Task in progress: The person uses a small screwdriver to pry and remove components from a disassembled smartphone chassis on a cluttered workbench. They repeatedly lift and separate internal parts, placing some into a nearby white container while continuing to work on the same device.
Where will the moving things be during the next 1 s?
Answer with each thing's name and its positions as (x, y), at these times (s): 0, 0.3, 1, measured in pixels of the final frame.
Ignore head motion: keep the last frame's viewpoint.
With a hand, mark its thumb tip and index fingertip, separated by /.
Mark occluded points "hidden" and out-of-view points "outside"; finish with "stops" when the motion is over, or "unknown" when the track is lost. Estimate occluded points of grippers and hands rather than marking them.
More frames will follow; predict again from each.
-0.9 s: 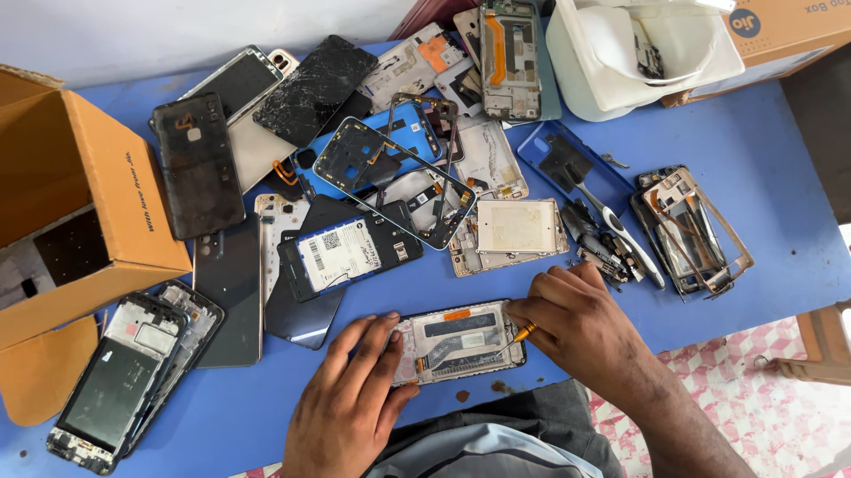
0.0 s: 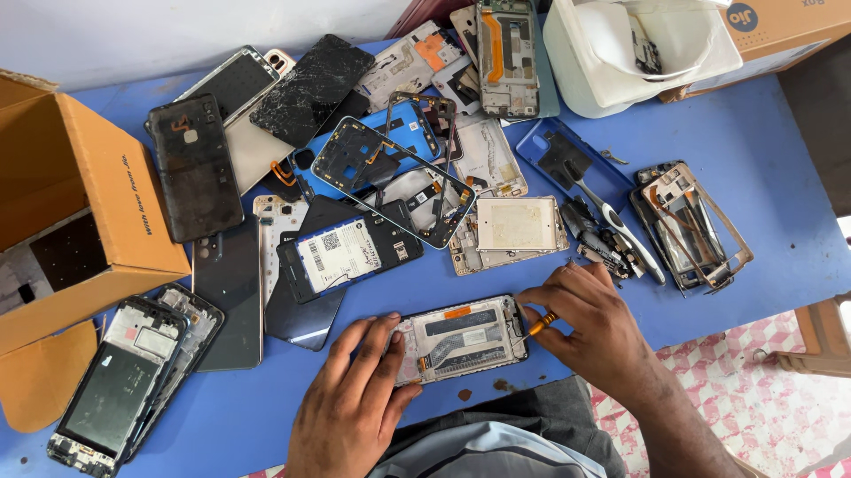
small orange screwdriver: (541, 323) (527, 325) (519, 326)
left hand: (419, 392)/(395, 343) (419, 391)/(396, 342) (423, 392)/(379, 308)
right hand: (534, 326)/(525, 300) (518, 327)/(513, 304) (518, 334)/(517, 308)

